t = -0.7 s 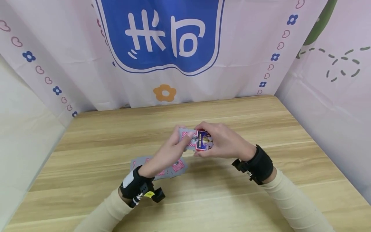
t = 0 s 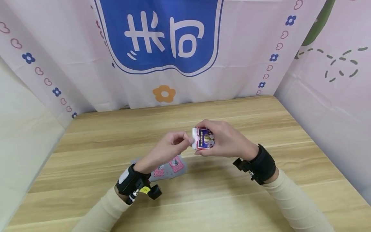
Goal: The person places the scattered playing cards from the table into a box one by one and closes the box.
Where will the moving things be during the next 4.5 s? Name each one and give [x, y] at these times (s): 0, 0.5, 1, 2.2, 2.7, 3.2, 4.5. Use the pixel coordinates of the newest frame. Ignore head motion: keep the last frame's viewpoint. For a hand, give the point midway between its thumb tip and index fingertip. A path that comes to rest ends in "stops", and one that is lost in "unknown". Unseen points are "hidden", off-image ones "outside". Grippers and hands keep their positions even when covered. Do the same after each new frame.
pink-backed playing card: [176, 164] [176, 164] [176, 162] [179, 138] [180, 139] [185, 139] hidden
left hand: [186, 144] [187, 147] [173, 158] [178, 131] [178, 131] [182, 130] [185, 145]

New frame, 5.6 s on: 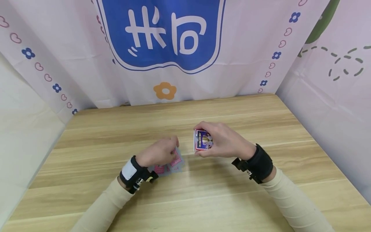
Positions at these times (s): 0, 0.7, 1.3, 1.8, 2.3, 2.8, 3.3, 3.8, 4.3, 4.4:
pink-backed playing card: [174, 159] [179, 137] [190, 139] [194, 138] hidden hidden hidden hidden hidden hidden
pink-backed playing card: hidden [172, 162] [172, 162] [172, 162] [172, 162] [172, 162] [173, 160] [179, 141] [180, 137] [180, 137]
left hand: [174, 151] [175, 127] [186, 127] [183, 137] [186, 142] [172, 154] [171, 159] [177, 134] [179, 131] [177, 130]

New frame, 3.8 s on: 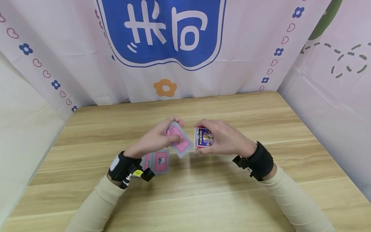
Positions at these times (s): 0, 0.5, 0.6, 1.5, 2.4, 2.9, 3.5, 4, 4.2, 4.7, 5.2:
purple playing card box: [205, 137] [204, 139] [204, 139] [207, 136] [204, 138] [205, 139] [203, 140] [200, 143] [199, 145] stops
pink-backed playing card: [179, 139] [181, 136] [181, 136] [192, 133] hidden hidden hidden hidden hidden hidden hidden
pink-backed playing card: [161, 161] [161, 161] [161, 161] [161, 161] [161, 161] [161, 161] [162, 158] [170, 143] [173, 143] [174, 143] [182, 145]
left hand: [178, 132] [179, 128] [178, 128] [182, 128] [184, 142] [162, 157] [161, 156] [169, 138] [170, 137] [169, 135] [176, 138]
right hand: [191, 140] [190, 141] [190, 141] [190, 138] [190, 141] [191, 140] [190, 142] [186, 146] [185, 148] stops

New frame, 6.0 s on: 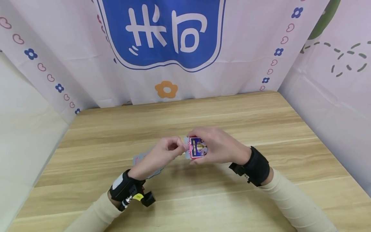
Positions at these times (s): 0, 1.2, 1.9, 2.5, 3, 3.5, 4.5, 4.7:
pink-backed playing card: hidden [159, 155] [171, 149] [175, 142] [188, 140] hidden hidden hidden
pink-backed playing card: hidden hidden [153, 163] [153, 163] hidden hidden [153, 158] [161, 156]
left hand: [180, 150] [155, 154] [169, 144] [171, 137] [174, 137] [184, 150] [149, 158] [157, 156]

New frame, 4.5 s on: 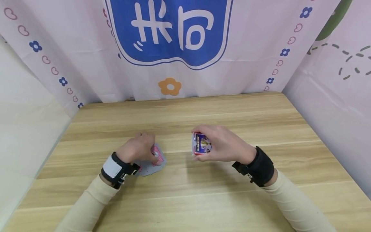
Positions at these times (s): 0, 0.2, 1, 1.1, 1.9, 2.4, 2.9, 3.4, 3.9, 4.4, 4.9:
pink-backed playing card: [155, 155] [163, 153] [177, 142] [177, 142] [189, 141] hidden hidden hidden hidden hidden hidden
pink-backed playing card: hidden hidden [158, 159] [158, 159] [158, 159] [158, 159] [158, 159] [159, 156] [174, 144] [174, 140] [164, 148]
pink-backed playing card: hidden hidden hidden hidden hidden hidden hidden hidden [174, 153] [172, 153] [163, 155]
left hand: [151, 155] [159, 153] [175, 137] [174, 137] [182, 138] [185, 145] [171, 145] [152, 156] [172, 143] [170, 141] [160, 144]

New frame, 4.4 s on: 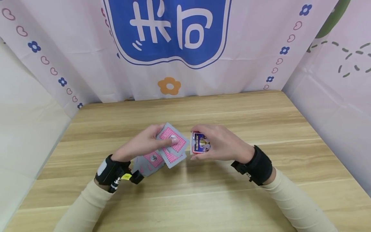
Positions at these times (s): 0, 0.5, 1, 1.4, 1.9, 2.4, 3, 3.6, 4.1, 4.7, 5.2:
pink-backed playing card: [173, 139] [164, 148] [174, 141] [177, 138] [191, 138] hidden hidden hidden hidden hidden hidden
pink-backed playing card: [172, 153] [163, 155] [163, 155] [163, 155] [163, 155] [163, 155] [163, 155] [166, 154] [175, 143] [182, 141] [188, 139]
left hand: [169, 140] [160, 143] [169, 135] [171, 133] [176, 136] [182, 144] [161, 149] [166, 149] [174, 141] [176, 133] [180, 138]

